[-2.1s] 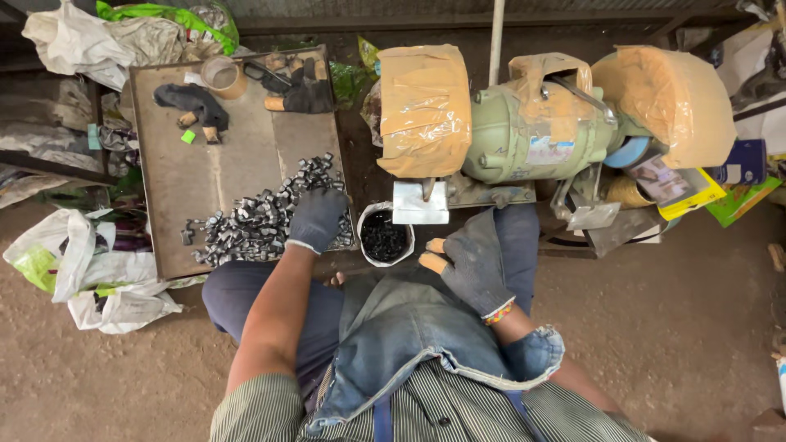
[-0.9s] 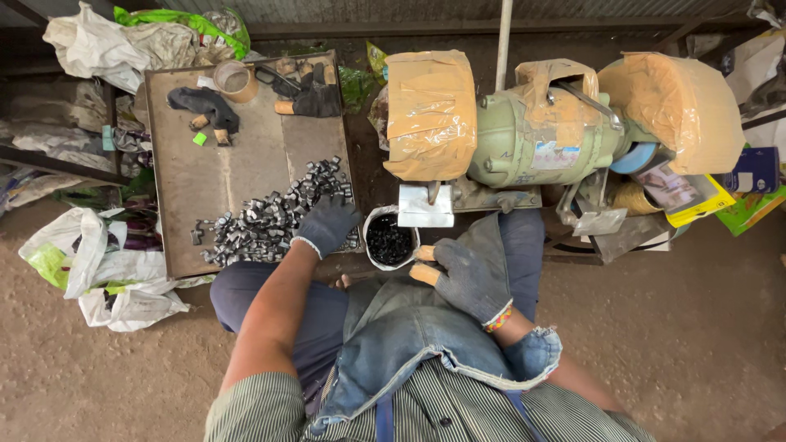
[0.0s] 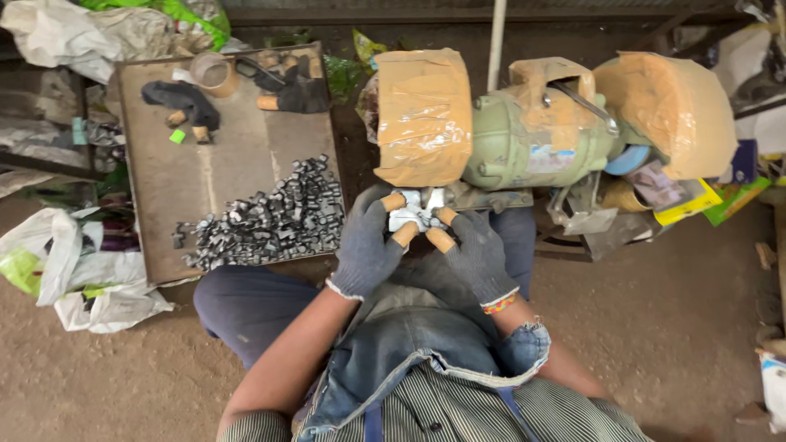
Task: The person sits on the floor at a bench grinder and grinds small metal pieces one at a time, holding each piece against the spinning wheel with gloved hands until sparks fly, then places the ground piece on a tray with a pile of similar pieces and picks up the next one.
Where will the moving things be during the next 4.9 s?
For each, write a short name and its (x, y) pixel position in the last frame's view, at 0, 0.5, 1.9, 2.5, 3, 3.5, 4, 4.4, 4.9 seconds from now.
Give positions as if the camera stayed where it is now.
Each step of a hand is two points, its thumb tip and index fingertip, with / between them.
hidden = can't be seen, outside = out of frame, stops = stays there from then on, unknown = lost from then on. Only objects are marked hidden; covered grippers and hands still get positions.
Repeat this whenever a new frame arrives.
small metal piece: hidden hidden hidden hidden hidden (416, 243) (420, 206) (421, 206) (415, 203)
left hand: (411, 226)/(396, 199) (417, 216)/(412, 205) (314, 219)/(298, 189) (325, 223)/(317, 205) (330, 241)/(338, 223) (409, 255)/(405, 228) (411, 213)/(409, 195) (413, 211)/(410, 195) (404, 216)/(404, 199)
right hand: (430, 231)/(439, 210) (428, 219)/(435, 205) (423, 266)/(435, 257) (402, 273)/(402, 259) (422, 279)/(424, 267) (420, 268)/(422, 249) (418, 218)/(430, 210) (423, 219)/(426, 210) (419, 211)/(429, 196)

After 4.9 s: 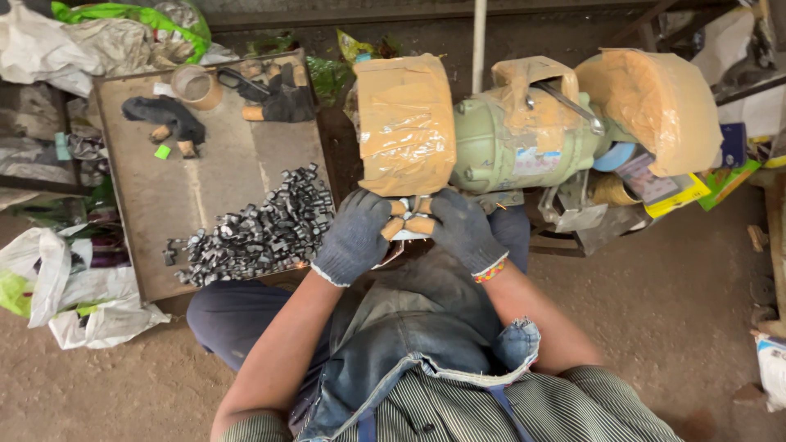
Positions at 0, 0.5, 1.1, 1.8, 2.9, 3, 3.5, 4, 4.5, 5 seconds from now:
small metal piece: (408, 215) (405, 235) hidden hidden hidden hidden hidden hidden hidden hidden
small metal piece: hidden hidden hidden (420, 229) (407, 213) (407, 213) (409, 259) hidden hidden hidden
small metal piece: hidden hidden hidden hidden hidden hidden hidden hidden (376, 262) (423, 215)
left hand: (397, 229)/(396, 211) (397, 253)/(389, 235) (309, 244)/(322, 225) (409, 237)/(398, 207) (391, 221)/(388, 209) (387, 226)/(390, 210) (396, 269)/(393, 256) (323, 245)/(329, 230) (372, 272)/(370, 251) (414, 222)/(406, 201)
right hand: (412, 222)/(422, 206) (415, 242)/(423, 231) (414, 274)/(424, 261) (424, 243)/(432, 221) (406, 224)/(427, 208) (407, 224)/(428, 210) (421, 264)/(433, 252) (419, 267)/(427, 255) (402, 283)/(407, 255) (427, 225)/(433, 212)

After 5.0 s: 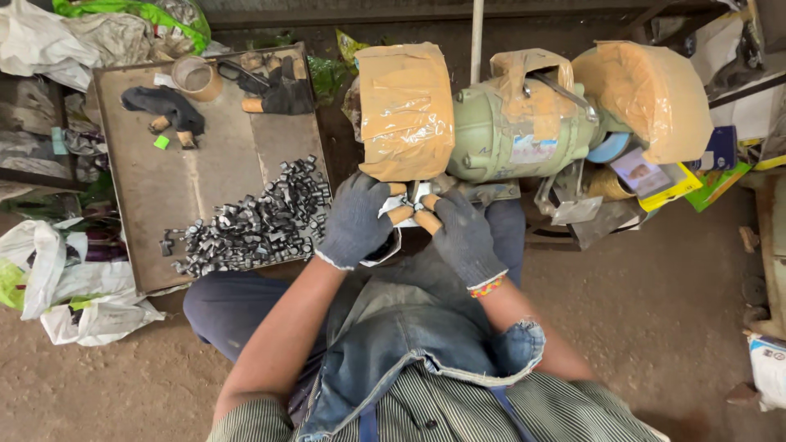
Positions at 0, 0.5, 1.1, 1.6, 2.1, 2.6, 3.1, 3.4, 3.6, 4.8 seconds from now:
small metal piece: hidden hidden hidden hidden hidden (342, 230) (414, 208) (417, 202) (415, 203) hidden
left hand: (408, 212)/(400, 191) (403, 212)/(398, 196) (393, 209)/(394, 194) (392, 221)/(387, 206) (288, 216)/(267, 194) (341, 236)/(337, 217) (405, 215)/(397, 187) (407, 209)/(403, 194) (403, 211)/(402, 196) (360, 240)/(362, 229)
right hand: (420, 216)/(427, 203) (428, 222)/(418, 213) (412, 210)/(425, 197) (409, 210)/(423, 201) (418, 257)/(426, 246) (402, 271)/(402, 240) (422, 222)/(423, 209) (420, 211)/(425, 197) (419, 212)/(424, 198) (420, 260)/(430, 248)

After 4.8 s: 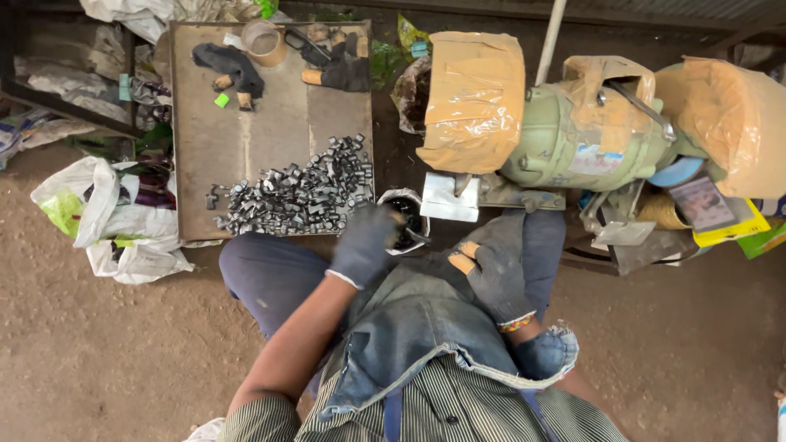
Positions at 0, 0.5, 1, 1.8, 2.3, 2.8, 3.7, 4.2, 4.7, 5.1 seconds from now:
small metal piece: hidden hidden (459, 206) (454, 198) (445, 194) hidden hidden hidden hidden hidden
small metal piece: hidden hidden hidden hidden hidden hidden (369, 227) (459, 202) (459, 199) (450, 198)
left hand: (395, 230)/(399, 220) (343, 205)/(343, 190) (442, 210)/(433, 179) (443, 211)/(446, 191) (431, 209)/(429, 190) (332, 230)/(329, 211) (364, 228)/(366, 216) (447, 203)/(443, 179) (442, 213)/(446, 192) (434, 211)/(436, 188)
right hand: (452, 261)/(464, 250) (444, 259)/(455, 245) (464, 221)/(468, 208) (456, 208)/(465, 193) (451, 210)/(464, 199) (459, 263)/(470, 253) (426, 275)/(428, 238) (463, 215)/(471, 206) (462, 213)/(460, 203) (456, 202)/(471, 194)

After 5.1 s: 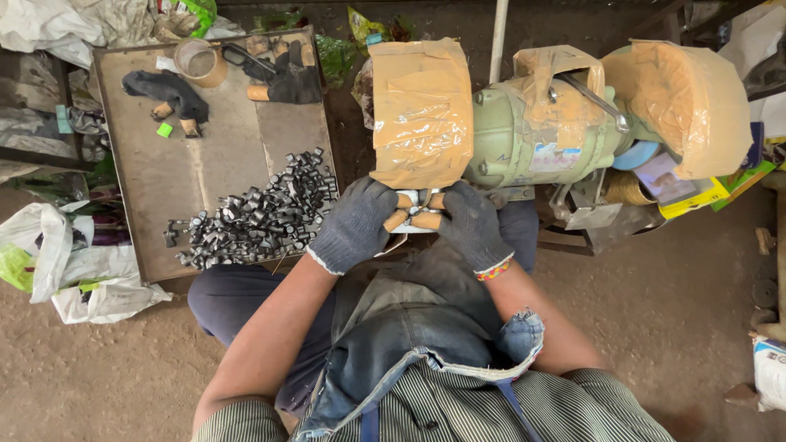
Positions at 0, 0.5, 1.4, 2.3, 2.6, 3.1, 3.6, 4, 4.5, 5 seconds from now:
small metal piece: (415, 210) (417, 227) hidden hidden hidden hidden hidden hidden hidden hidden
small metal piece: hidden hidden hidden hidden hidden hidden hidden hidden (332, 242) (422, 210)
left hand: (400, 226)/(399, 203) (402, 242)/(397, 225) (319, 250)/(324, 228) (417, 212)/(411, 193) (407, 214)/(400, 202) (402, 215)/(399, 200) (402, 220)/(397, 208) (370, 247)/(347, 225) (346, 237)/(333, 218) (414, 223)/(408, 196)
right hand: (423, 213)/(437, 203) (426, 235)/(431, 223) (411, 272)/(418, 258) (432, 220)/(439, 210) (422, 219)/(430, 205) (420, 217)/(431, 199) (416, 210)/(435, 196) (425, 257)/(436, 247) (410, 272)/(416, 252) (432, 226)/(430, 216)

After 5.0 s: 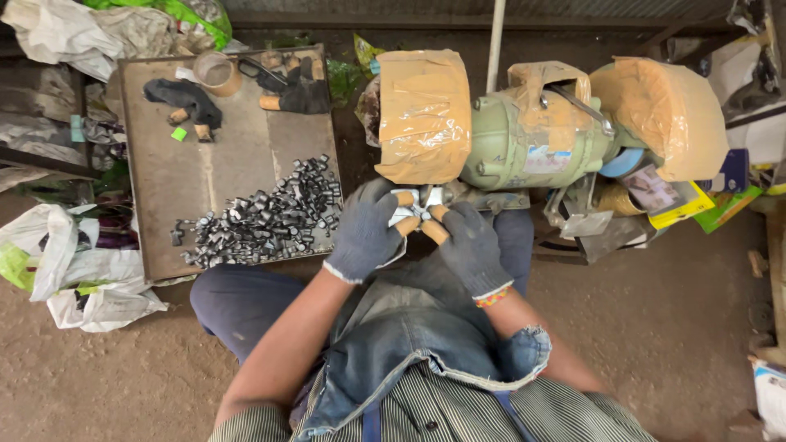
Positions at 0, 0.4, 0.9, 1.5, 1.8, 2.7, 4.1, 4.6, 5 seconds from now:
small metal piece: (421, 212) (424, 211) (414, 211) (413, 260) hidden hidden hidden hidden hidden
small metal piece: hidden hidden hidden hidden hidden hidden hidden (388, 259) (425, 213)
left hand: (414, 224)/(408, 198) (414, 219)/(409, 205) (400, 221)/(404, 204) (402, 268)/(394, 249) (329, 230)/(326, 204) (415, 214)/(415, 199) (363, 223)/(330, 207) (381, 268)/(382, 232) (414, 221)/(408, 193)
right hand: (430, 229)/(429, 219) (424, 221)/(433, 208) (423, 213)/(438, 206) (422, 262)/(433, 251) (417, 269)/(427, 259) (432, 226)/(428, 220) (417, 268)/(428, 258) (409, 279)/(408, 250) (431, 227)/(436, 218)

